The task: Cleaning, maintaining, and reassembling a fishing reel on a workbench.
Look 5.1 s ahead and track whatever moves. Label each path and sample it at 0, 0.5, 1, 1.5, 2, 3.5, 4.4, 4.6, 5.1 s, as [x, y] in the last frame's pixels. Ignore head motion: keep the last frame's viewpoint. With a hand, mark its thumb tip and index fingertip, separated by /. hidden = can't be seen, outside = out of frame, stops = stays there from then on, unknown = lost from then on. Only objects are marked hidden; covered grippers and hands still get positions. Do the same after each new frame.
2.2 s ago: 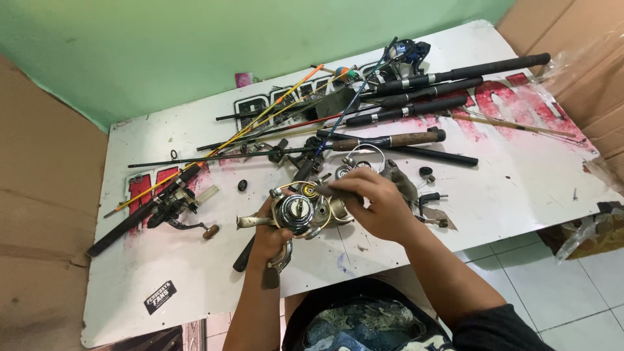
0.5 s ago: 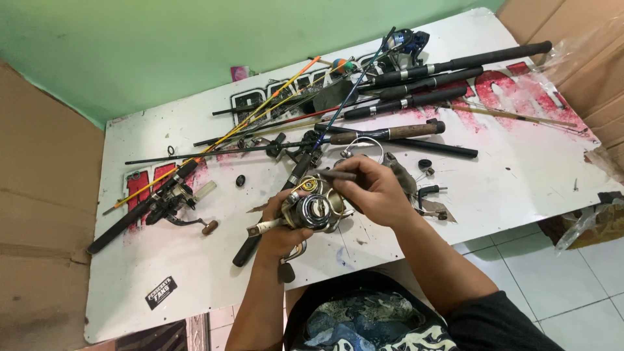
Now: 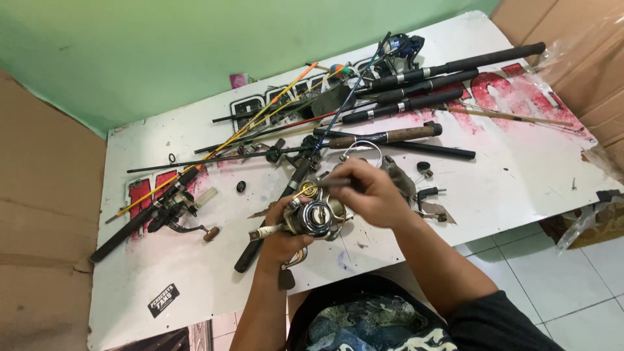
silver and gold spinning reel: [311, 219] [311, 221] [308, 216] [288, 188] [301, 212] [302, 207] [300, 208] [294, 203] [291, 202]
rolled brown sandpaper: [335, 182] [332, 188] [327, 181] [362, 164] [344, 181] [363, 198] [324, 202] [343, 173] [335, 187]
left hand: [315, 240]/[304, 198] [315, 242]/[308, 200] [315, 236]/[306, 197] [285, 194]/[281, 180] [301, 231]/[286, 198] [292, 215]/[296, 193] [275, 214]/[297, 199] [273, 204]/[301, 192] [270, 199]/[307, 195]
right hand: [333, 193]/[327, 184] [327, 195]/[321, 188] [321, 189]/[317, 182] [358, 172]/[361, 156] [326, 187]/[327, 182] [341, 200]/[349, 176] [326, 193]/[320, 191] [340, 178]/[337, 167] [334, 183]/[329, 180]

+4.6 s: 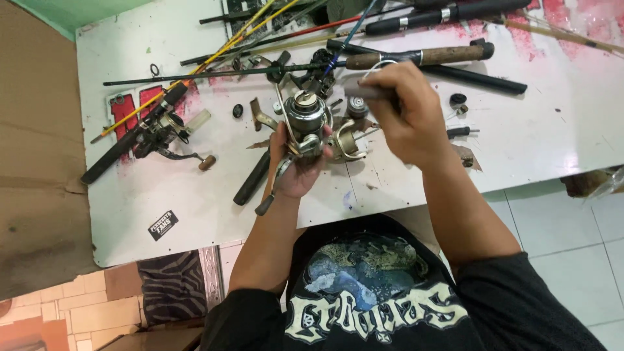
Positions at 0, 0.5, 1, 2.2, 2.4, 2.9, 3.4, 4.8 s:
silver and gold spinning reel: [303, 124] [300, 123] [289, 104] [312, 109] [313, 107] [320, 113] [333, 110] [304, 97]
rolled brown sandpaper: [371, 93] [358, 111] [374, 100] [365, 115] [363, 121] [362, 120] hidden [350, 101]
left hand: [278, 125]/[312, 111] [275, 118]/[320, 115] [276, 116]/[296, 92] [301, 120]/[308, 106] [297, 118]/[313, 102] [291, 111]/[323, 106] [293, 103]/[319, 101] [298, 111]/[282, 90]
right hand: [365, 98]/[364, 84] [356, 105]/[351, 101] [365, 107]/[363, 91] [337, 127]/[344, 92] [330, 131]/[339, 90] [321, 133]/[341, 70] [337, 128]/[349, 80] [344, 111]/[352, 88]

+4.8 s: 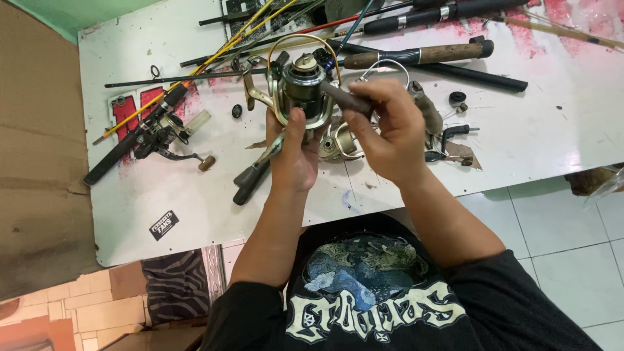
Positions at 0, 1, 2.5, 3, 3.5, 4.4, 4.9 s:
silver and gold spinning reel: [302, 96] [300, 91] [318, 116] [310, 113] [321, 122] [308, 110] [304, 125]
rolled brown sandpaper: [347, 99] [341, 114] [350, 139] [396, 108] [359, 96] [371, 111] [390, 104]
left hand: [296, 110]/[281, 89] [271, 94]/[307, 94] [326, 129]/[304, 113] [320, 125]/[295, 107] [314, 133]/[301, 99] [294, 123]/[302, 106] [299, 144]/[288, 110]
right hand: [342, 109]/[350, 86] [334, 117]/[342, 102] [339, 142]/[338, 126] [394, 113]/[399, 79] [362, 109]/[369, 92] [348, 132]/[346, 108] [381, 105]/[387, 101]

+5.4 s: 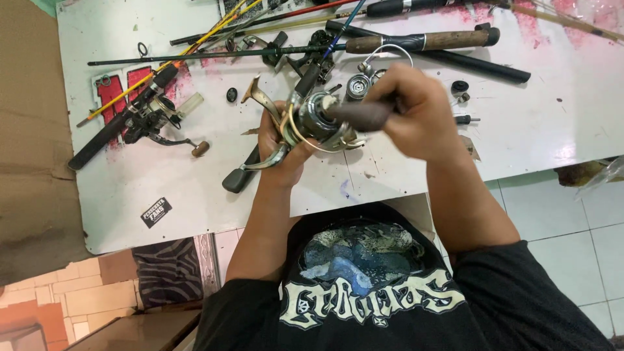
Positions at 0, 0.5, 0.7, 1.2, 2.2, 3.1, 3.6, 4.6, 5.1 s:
silver and gold spinning reel: [310, 121] [309, 115] [308, 109] [304, 109] [317, 132] [328, 105] [329, 120] [332, 94] [283, 69]
rolled brown sandpaper: [363, 115] [390, 84] [394, 74] [339, 104] [385, 89] [395, 80] [385, 99] [398, 40] [351, 122]
left hand: [314, 145]/[291, 108] [291, 127]/[294, 95] [285, 123]/[304, 99] [267, 108]/[321, 114] [296, 137]/[319, 96] [326, 125]/[309, 97] [339, 150]/[313, 111] [318, 124]/[332, 76] [312, 84]/[263, 42]
right hand: [364, 106]/[372, 105] [386, 89]/[387, 67] [398, 88]/[417, 59] [358, 120]/[356, 94] [380, 107]/[395, 76] [382, 92]/[409, 62] [353, 129]/[356, 90] [360, 54]/[363, 41] [329, 154]/[332, 107]

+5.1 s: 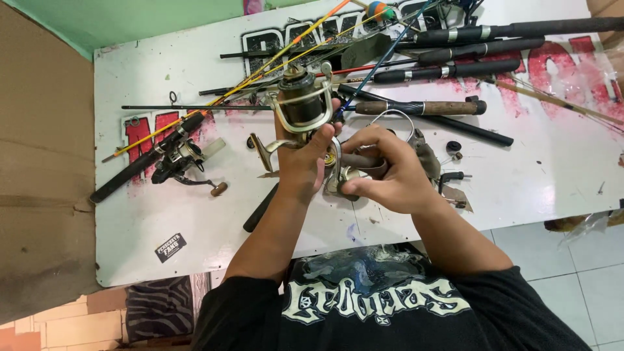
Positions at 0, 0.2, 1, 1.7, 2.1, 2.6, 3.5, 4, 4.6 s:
silver and gold spinning reel: [304, 110] [308, 112] [313, 112] [320, 125] [320, 128] [324, 134] [319, 138] [310, 139] [313, 139]
rolled brown sandpaper: [364, 162] [361, 155] [359, 156] [386, 118] [367, 127] [392, 104] [383, 118] [380, 121] [361, 109]
left hand: [329, 125]/[286, 84] [339, 139]/[296, 95] [317, 126]/[293, 92] [329, 145]/[304, 105] [337, 148]/[308, 108] [339, 155]/[311, 112] [333, 156]/[306, 117] [322, 162]/[302, 115] [297, 148]/[310, 114]
right hand: [343, 189]/[346, 147] [335, 174]/[343, 135] [348, 162]/[343, 145] [386, 129]/[392, 110] [366, 133]/[367, 117] [390, 116]/[397, 95] [386, 133]/[386, 115] [377, 126]/[374, 108] [371, 118]/[376, 108]

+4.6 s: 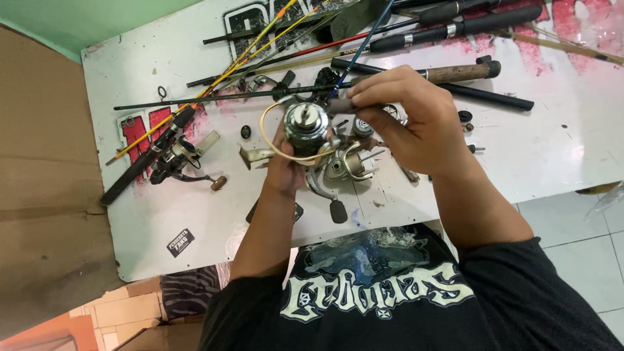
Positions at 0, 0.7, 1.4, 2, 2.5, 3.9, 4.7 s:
silver and gold spinning reel: [306, 134] [311, 140] [312, 124] [314, 125] [317, 130] [325, 140] [330, 122]
rolled brown sandpaper: [344, 105] [336, 127] [337, 110] [374, 95] [352, 106] [351, 111] [363, 93]
left hand: [288, 146]/[303, 107] [290, 143]/[309, 107] [338, 145]/[303, 102] [333, 139]/[298, 106] [334, 138]/[307, 111] [337, 153]/[324, 108] [337, 142]/[322, 106]
right hand: [356, 113]/[359, 103] [352, 123]/[352, 124] [353, 126]/[349, 109] [381, 107]/[378, 92] [360, 113]/[347, 102] [361, 119]/[355, 115] [366, 100]/[361, 97]

